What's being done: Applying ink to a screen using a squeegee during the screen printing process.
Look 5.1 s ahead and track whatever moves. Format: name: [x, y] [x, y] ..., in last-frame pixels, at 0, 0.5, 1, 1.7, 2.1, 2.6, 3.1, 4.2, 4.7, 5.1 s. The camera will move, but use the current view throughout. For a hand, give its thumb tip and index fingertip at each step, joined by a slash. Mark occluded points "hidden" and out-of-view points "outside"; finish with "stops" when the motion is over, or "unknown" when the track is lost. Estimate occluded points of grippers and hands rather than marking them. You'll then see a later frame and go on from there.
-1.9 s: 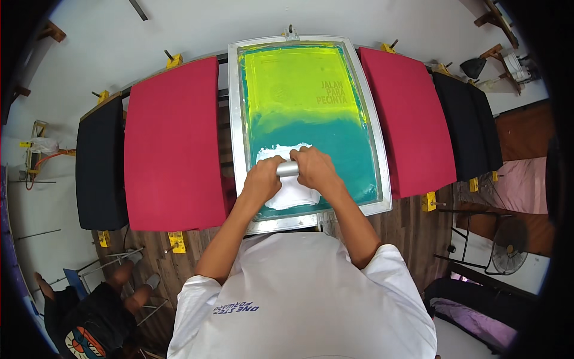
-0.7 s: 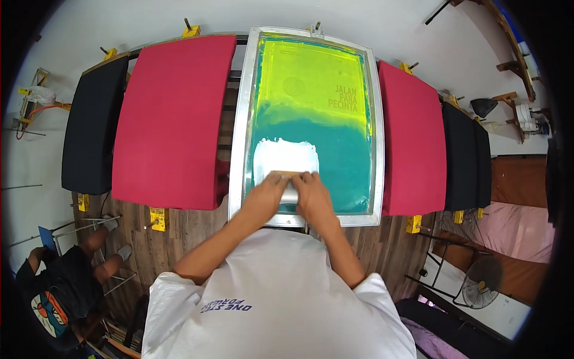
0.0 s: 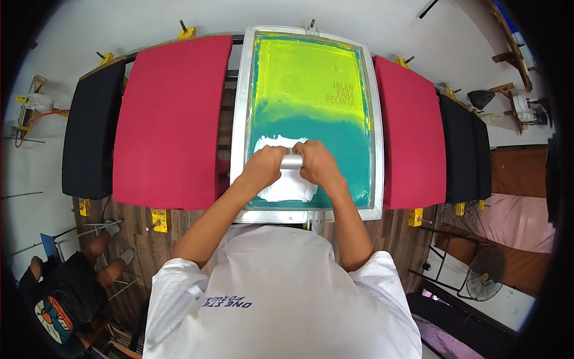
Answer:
metal-handled squeegee with yellow blade: [291, 160] [290, 206] [288, 193] [286, 199] [284, 172] [282, 178] [278, 188] [284, 177] stops
left hand: [274, 165]/[287, 154] [271, 210]/[286, 193] [269, 204]/[285, 184] [267, 212]/[283, 191] [265, 190]/[283, 166] [264, 187]/[283, 165] [260, 200]/[280, 177] [264, 196]/[281, 173] [261, 204]/[280, 179] [261, 201]/[279, 176]
right hand: [306, 166]/[297, 154] [305, 211]/[295, 195] [302, 201]/[294, 189] [299, 209]/[290, 195] [297, 183]/[291, 171] [296, 182]/[290, 171] [293, 193]/[286, 182] [295, 190]/[289, 176] [293, 197]/[287, 181] [294, 197]/[287, 179]

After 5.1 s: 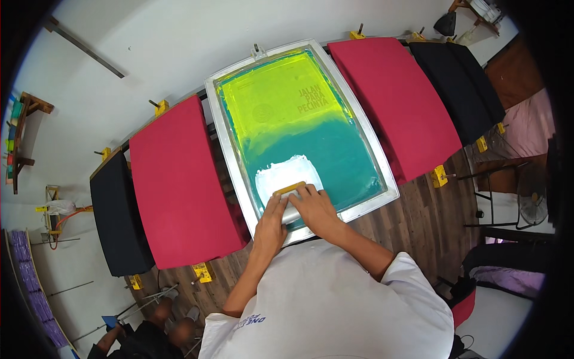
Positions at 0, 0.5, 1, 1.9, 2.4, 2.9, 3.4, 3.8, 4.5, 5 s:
metal-handled squeegee with yellow blade: [291, 201] [293, 206] [294, 208] [293, 208] [295, 212] [293, 207] [296, 212] [297, 211] [303, 220] [303, 218]
left hand: [279, 227]/[285, 200] [280, 231]/[287, 205] [281, 233]/[289, 205] [282, 233]/[289, 206] [284, 237]/[291, 209] [283, 234]/[289, 206] [285, 238]/[292, 212] [284, 233]/[291, 209] [292, 242]/[298, 218] [292, 240]/[298, 218]
right hand: [307, 213]/[294, 200] [312, 217]/[299, 205] [312, 217]/[299, 206] [312, 217]/[298, 206] [311, 220]/[301, 211] [310, 217]/[299, 207] [313, 222]/[301, 212] [314, 220]/[300, 210] [324, 228]/[306, 216] [323, 228]/[306, 217]

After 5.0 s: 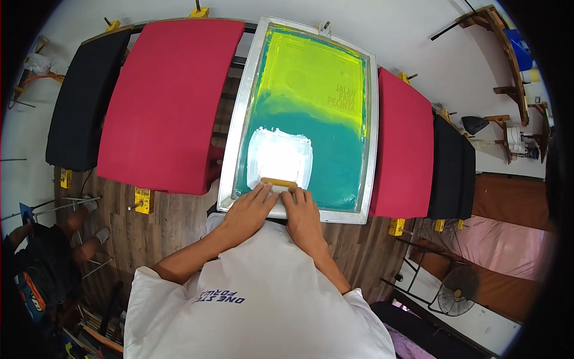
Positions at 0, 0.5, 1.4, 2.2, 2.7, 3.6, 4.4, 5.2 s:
metal-handled squeegee with yellow blade: [278, 195] [278, 198] [281, 178] [280, 155] [277, 189] [281, 200] [279, 186] [282, 188]
left hand: [256, 211]/[274, 193] [256, 212]/[274, 193] [258, 189]/[276, 172] [263, 158]/[278, 148] [257, 201]/[274, 182] [261, 206]/[275, 189] [260, 199]/[269, 182] [263, 186]/[282, 180]
right hand: [292, 215]/[283, 196] [292, 213]/[284, 197] [295, 194]/[287, 173] [293, 162]/[289, 149] [290, 202]/[285, 183] [293, 206]/[287, 190] [294, 188]/[281, 177] [293, 200]/[291, 183]

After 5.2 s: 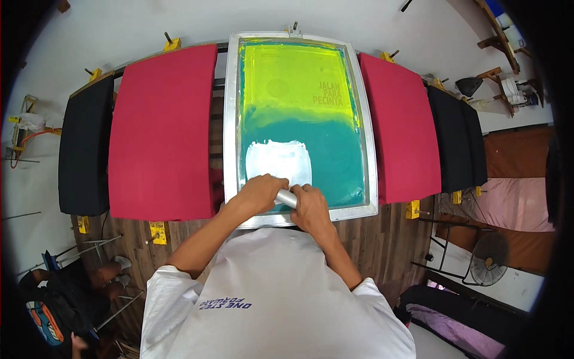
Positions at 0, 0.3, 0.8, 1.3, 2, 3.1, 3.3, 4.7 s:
metal-handled squeegee with yellow blade: [286, 197] [283, 165] [287, 208] [279, 186] [280, 170] [280, 183] [280, 180] [280, 195]
left hand: [268, 198]/[284, 189] [268, 174]/[279, 164] [267, 219]/[278, 199] [261, 201]/[273, 183] [261, 184]/[274, 164] [261, 193]/[273, 170] [261, 195]/[273, 168] [262, 212]/[276, 183]
right hand: [299, 206]/[294, 191] [298, 172]/[289, 162] [302, 216]/[289, 198] [295, 200]/[283, 181] [294, 178]/[284, 166] [292, 187]/[278, 173] [294, 189]/[280, 172] [292, 203]/[279, 190]

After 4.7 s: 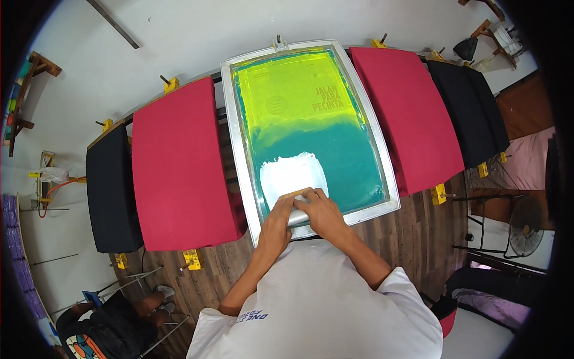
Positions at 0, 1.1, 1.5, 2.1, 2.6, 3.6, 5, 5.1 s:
metal-handled squeegee with yellow blade: [298, 207] [300, 216] [292, 179] [298, 201] [295, 183] [294, 186] [299, 210] [303, 219]
left hand: [283, 226]/[291, 197] [284, 229]/[293, 201] [275, 192]/[285, 170] [282, 213]/[294, 192] [280, 190]/[294, 176] [281, 197]/[293, 178] [285, 226]/[295, 206] [284, 232]/[297, 211]
right hand: [311, 213]/[296, 202] [315, 215]/[299, 205] [307, 183]/[291, 171] [313, 202]/[299, 192] [307, 183]/[297, 176] [311, 187]/[302, 179] [318, 221]/[302, 207] [321, 223]/[304, 210]

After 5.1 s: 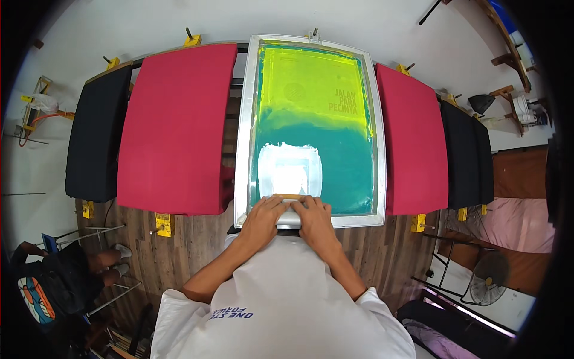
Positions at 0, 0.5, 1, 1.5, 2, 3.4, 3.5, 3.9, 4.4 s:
metal-handled squeegee with yellow blade: [290, 209] [289, 194] [285, 158] [290, 174] [290, 170] [299, 198] [299, 178] [298, 150] [297, 161]
left hand: [268, 218]/[286, 200] [270, 206]/[289, 186] [271, 166]/[283, 155] [274, 180]/[290, 167] [275, 180]/[289, 166] [283, 200]/[293, 187] [284, 183]/[292, 173] [281, 158]/[287, 149] [279, 166]/[285, 160]
right hand: [307, 218]/[293, 201] [306, 205]/[295, 190] [303, 163]/[295, 154] [303, 178]/[299, 167] [306, 177]/[299, 166] [312, 204]/[300, 187] [313, 186]/[302, 170] [307, 157]/[300, 145] [307, 167]/[300, 160]

